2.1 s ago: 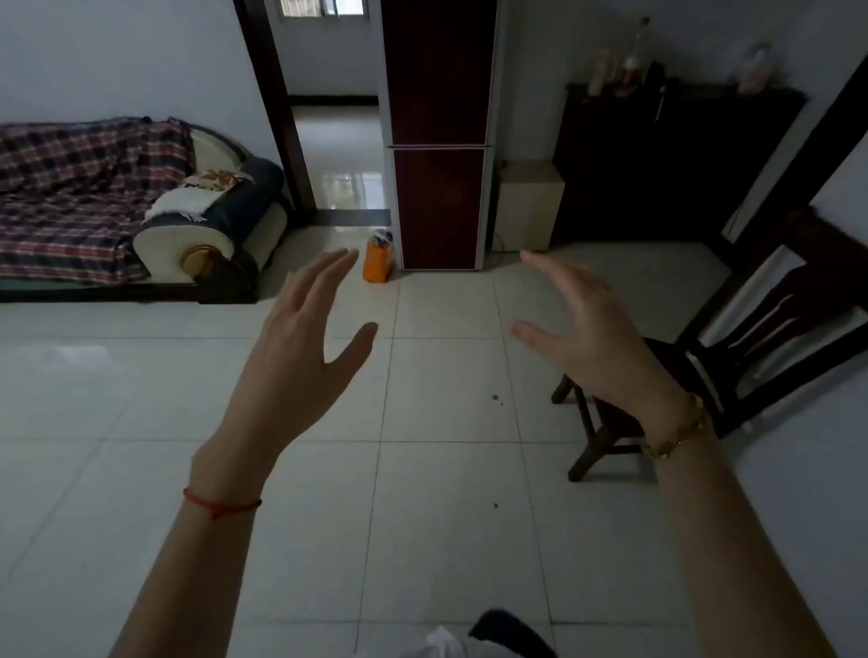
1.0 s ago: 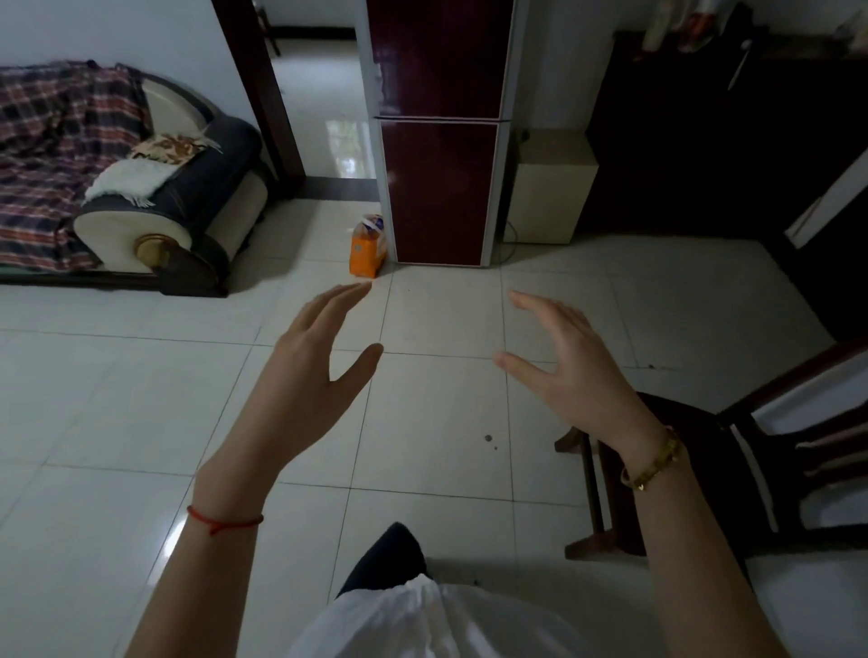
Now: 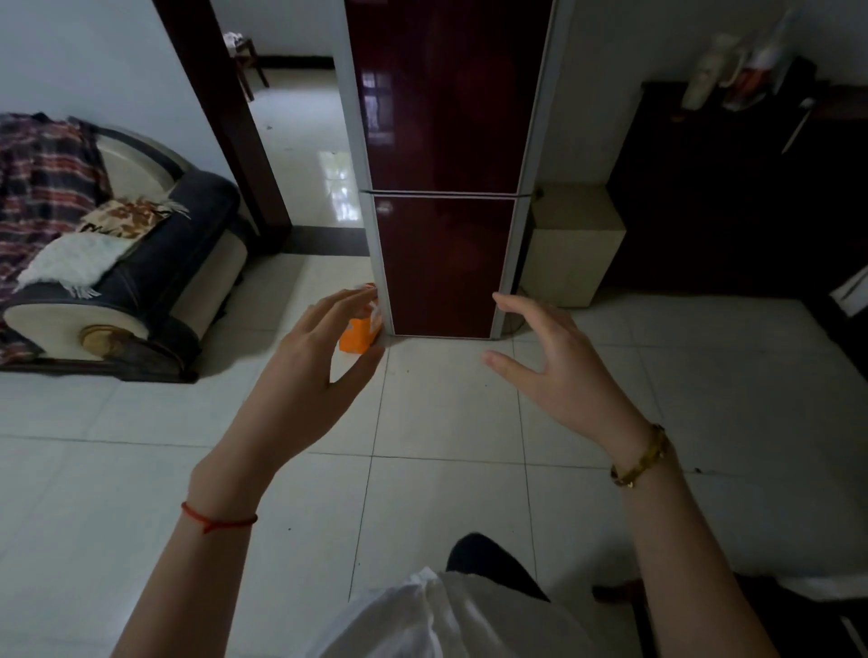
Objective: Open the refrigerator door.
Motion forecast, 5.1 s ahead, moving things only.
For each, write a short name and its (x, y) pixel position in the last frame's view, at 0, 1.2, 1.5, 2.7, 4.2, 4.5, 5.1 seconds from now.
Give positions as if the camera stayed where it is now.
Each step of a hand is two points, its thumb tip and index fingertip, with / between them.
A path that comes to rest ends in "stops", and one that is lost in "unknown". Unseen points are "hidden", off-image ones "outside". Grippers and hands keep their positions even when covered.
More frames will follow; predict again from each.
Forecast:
dark red upper refrigerator door: (449, 95) (449, 95) (449, 95) (464, 5) (459, 33) (480, 37) (516, 20)
left hand: (382, 351)/(377, 290) (370, 109)/(354, 84) (350, 80)/(328, 58) (331, 44)/(331, 28) (362, 53)/(376, 28) (381, 60)/(396, 37) (443, 83)/(463, 59)
right hand: (486, 353)/(495, 292) (413, 110)/(416, 85) (380, 82)/(387, 55) (322, 20)/outside (374, 64)/(402, 31) (399, 66)/(423, 44) (489, 82)/(509, 39)

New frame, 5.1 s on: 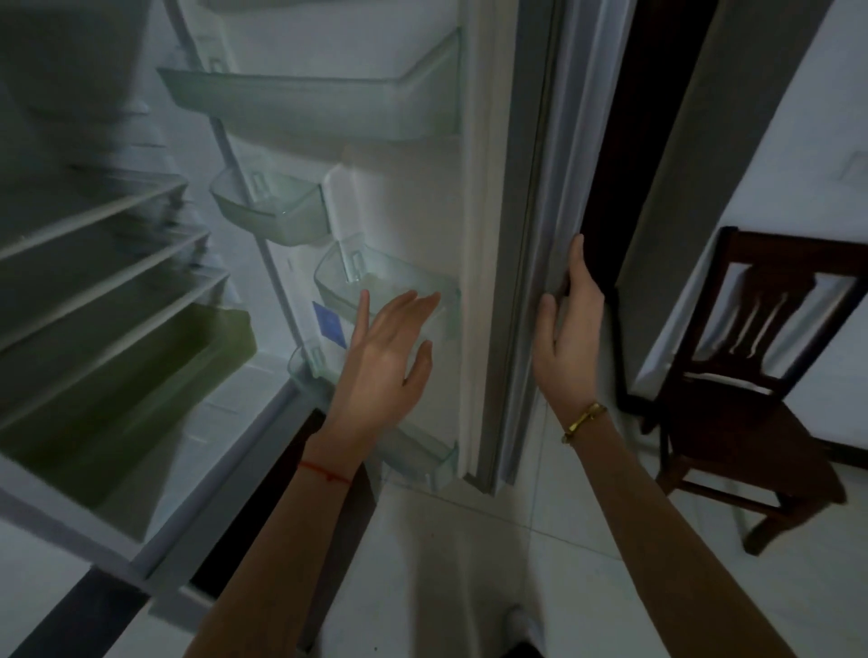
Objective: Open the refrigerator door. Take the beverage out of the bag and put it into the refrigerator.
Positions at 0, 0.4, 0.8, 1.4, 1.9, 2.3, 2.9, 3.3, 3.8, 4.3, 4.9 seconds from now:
dark red upper refrigerator door: (400, 224) (420, 186) (427, 165) (427, 155) (421, 146) (409, 135) (399, 131) (404, 132) (444, 141) stops
left hand: (421, 341)/(429, 297) (482, 299)/(490, 262) (516, 267)/(520, 227) (531, 235)/(526, 195) (529, 216)/(518, 175) (513, 204)/(507, 171) (501, 197)/(490, 168) (503, 194)/(493, 167) (519, 186)/(501, 160) (527, 218)/(503, 188) (476, 331)/(439, 302)
right hand: (552, 293)/(585, 241) (570, 242)/(608, 204) (579, 198)/(605, 168) (569, 156)/(574, 141) (550, 133)/(551, 126) (536, 115)/(525, 117) (515, 114)/(504, 114) (515, 121)/(506, 119) (538, 133)/(531, 124) (549, 182)/(541, 153) (495, 280)/(463, 254)

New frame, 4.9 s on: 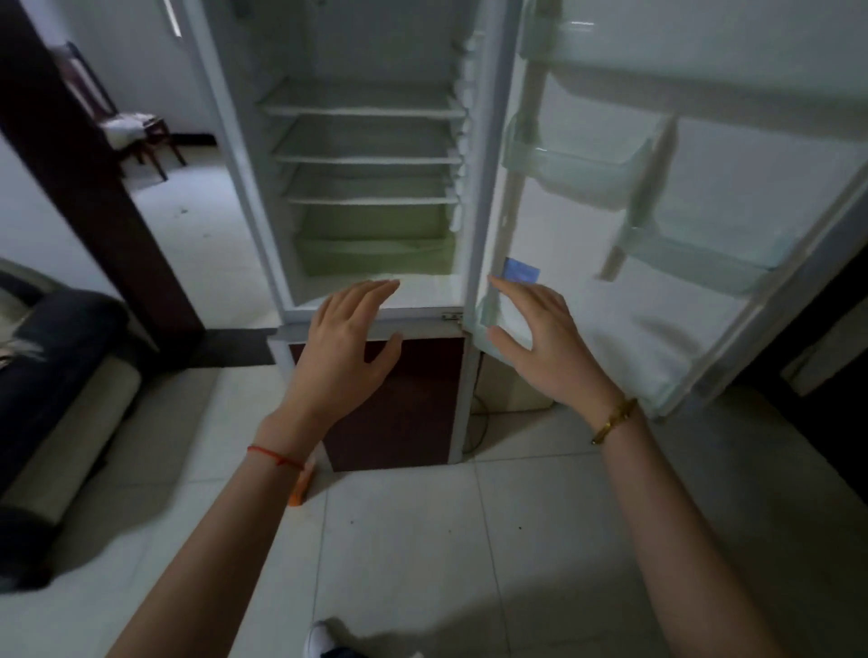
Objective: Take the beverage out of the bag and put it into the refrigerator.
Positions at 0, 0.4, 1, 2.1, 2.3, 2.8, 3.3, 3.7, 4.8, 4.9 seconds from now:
orange bag with white handles: (301, 484) (301, 484) (301, 484) (301, 484) (294, 466) (316, 486) (317, 483) (305, 480) (242, 449) (232, 433)
blue Pepsi can: hidden (292, 430) (292, 430) (292, 430) (292, 430) (292, 430) (292, 430) (273, 425) (188, 395) (173, 371)
red-capped water bottle: hidden hidden hidden hidden hidden hidden hidden hidden (188, 348) (166, 321)
red-capped water bottle: hidden hidden hidden hidden hidden hidden hidden hidden (194, 371) (171, 341)
red-capped water bottle: hidden hidden hidden hidden hidden hidden hidden hidden (206, 352) (182, 324)
green-capped bottle: hidden hidden hidden hidden (277, 466) (277, 466) (277, 466) (277, 448) (227, 399) (206, 371)
left hand: (400, 334)/(395, 283) (227, 330)/(218, 282) (127, 339)/(120, 305) (198, 384)/(198, 391) (210, 411)/(210, 418) (247, 444)/(244, 460) (255, 418)/(258, 429) (234, 409)/(238, 413) unknown
right hand: (491, 325)/(492, 277) (306, 311)/(308, 265) (202, 328)/(206, 294) (236, 381)/(241, 385) (249, 403)/(256, 406) (272, 431)/(284, 422) (281, 427)/(285, 429) (279, 427)/(284, 429) (225, 359)/(231, 363) (220, 349)/(223, 354)

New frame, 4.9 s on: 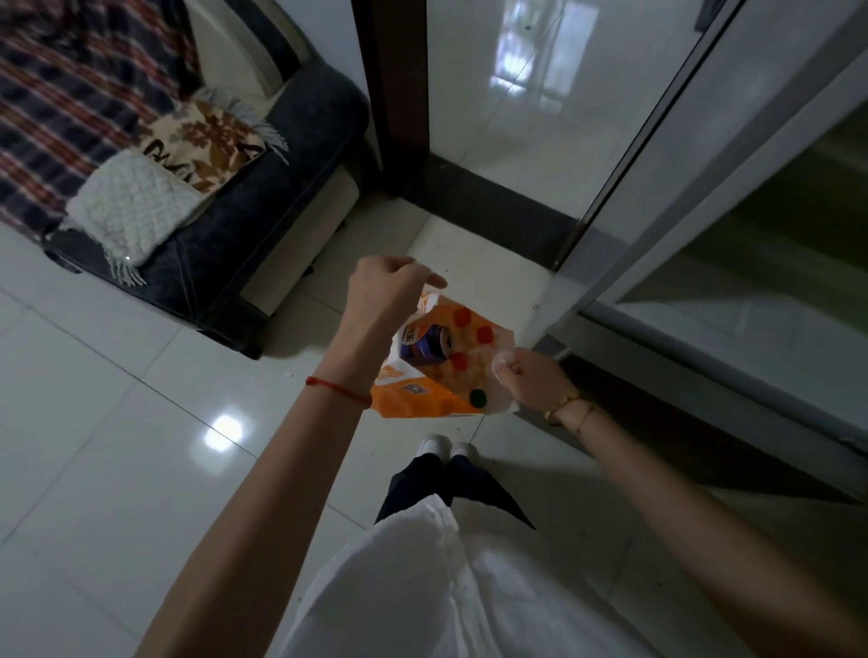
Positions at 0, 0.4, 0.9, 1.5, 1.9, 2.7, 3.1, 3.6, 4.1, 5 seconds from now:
orange bag with white handles: (438, 364) (451, 382) (501, 444) (610, 540) (703, 602) (825, 645) (821, 630) (828, 628) (833, 625) (800, 599)
blue Pepsi can: (426, 343) (452, 376) (516, 422) (711, 575) outside hidden hidden hidden hidden hidden
red-capped water bottle: (460, 320) (497, 400) outside hidden hidden hidden hidden hidden hidden hidden
red-capped water bottle: (457, 364) (490, 419) (599, 593) outside outside outside outside outside outside outside
red-capped water bottle: (480, 338) (520, 382) (612, 565) hidden hidden outside outside outside outside hidden
green-capped bottle: (475, 396) (512, 455) hidden hidden hidden hidden hidden outside outside outside
left hand: (431, 270)/(448, 282) (464, 273)/(495, 302) (641, 379)/(684, 410) outside outside unknown
right hand: (501, 362)/(505, 382) (485, 369)/(505, 381) (511, 448)/(539, 427) outside outside unknown

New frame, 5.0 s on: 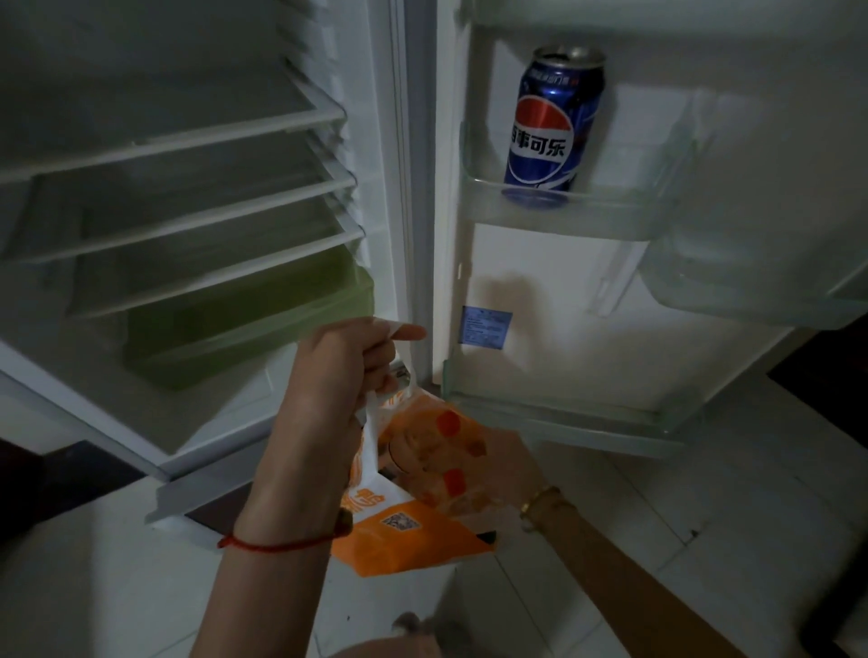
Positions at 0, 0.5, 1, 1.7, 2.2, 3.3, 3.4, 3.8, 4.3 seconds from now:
orange bag with white handles: (418, 491) (410, 511) (396, 507) (402, 497) (413, 483) (404, 477) (405, 481) (403, 514) (398, 525)
red-capped water bottle: (431, 438) (420, 439) (415, 446) (515, 361) (493, 349) (471, 361) stops
red-capped water bottle: (448, 484) (439, 486) (433, 504) (422, 466) (433, 466) (426, 457) (426, 459) (435, 483) (433, 455)
red-capped water bottle: hidden hidden hidden (424, 440) (437, 445) (431, 439) (431, 439) (431, 464) hidden
green-capped bottle: (480, 533) (466, 553) (451, 573) (459, 495) (456, 507) (450, 491) (450, 497) (465, 533) (453, 535)
left hand: (383, 327)/(423, 334) (377, 349)/(414, 355) (354, 340)/(392, 340) (365, 338)/(402, 341) (372, 347)/(404, 346) (375, 338)/(408, 337) (374, 340)/(410, 339) (379, 361)/(412, 360) (380, 359)/(413, 355)
right hand: (448, 454)/(456, 457) (417, 432)/(423, 427) (428, 442)/(436, 432) (549, 337)/(554, 308) (499, 323)/(507, 309) (439, 440)/(449, 437) (430, 457)/(439, 441) (434, 462)/(448, 451) (428, 439)/(450, 432)

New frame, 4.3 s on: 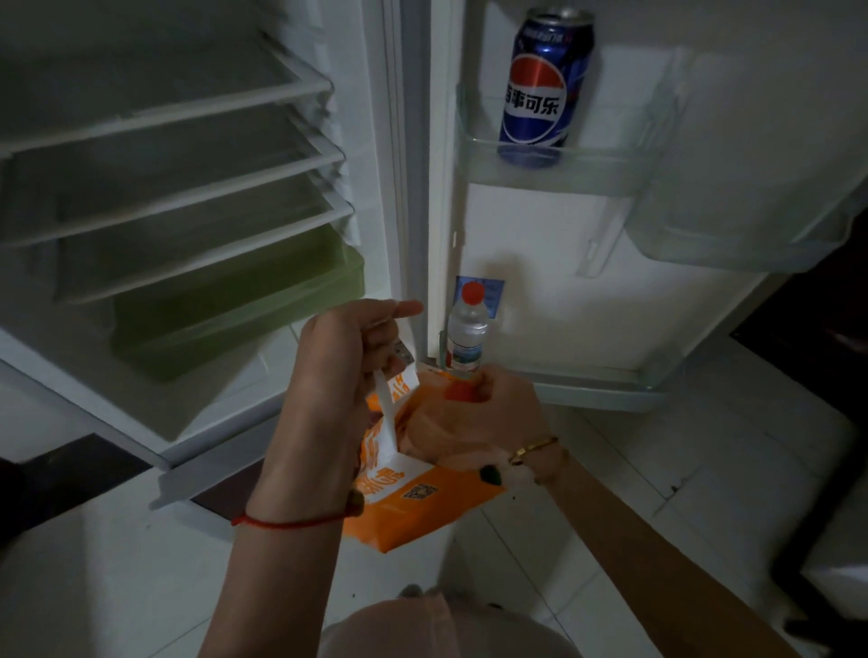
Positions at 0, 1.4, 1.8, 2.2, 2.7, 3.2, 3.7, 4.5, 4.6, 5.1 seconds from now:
orange bag with white handles: (423, 464) (479, 417) (492, 438) (505, 460) (529, 458) (546, 449) (549, 436) (585, 444) (584, 445) (590, 459)
red-capped water bottle: (441, 414) (507, 335) stops
red-capped water bottle: hidden (490, 387) (502, 407) (522, 424) (475, 435) (586, 382) (620, 319) (583, 337) stops
green-capped bottle: (475, 468) (513, 429) (524, 449) (551, 469) (561, 453) (569, 437) (577, 423) (610, 432) (610, 436) (525, 466)
left hand: (395, 313)/(425, 309) (429, 285)/(456, 298) (442, 296)/(471, 308) (458, 315)/(485, 327) (468, 312)/(499, 317) (501, 300)/(527, 312) (493, 296)/(515, 310) (526, 311)/(553, 328) (528, 312)/(554, 329) (535, 320)/(565, 338)
right hand: (437, 397)/(457, 390) (504, 306)/(525, 295) (516, 345)/(531, 373) (483, 411)/(474, 417) (487, 419)/(492, 411) (599, 351)/(613, 342) (626, 295)/(637, 287) (576, 311)/(594, 300) (589, 347)/(591, 353) (547, 471)/(529, 450)

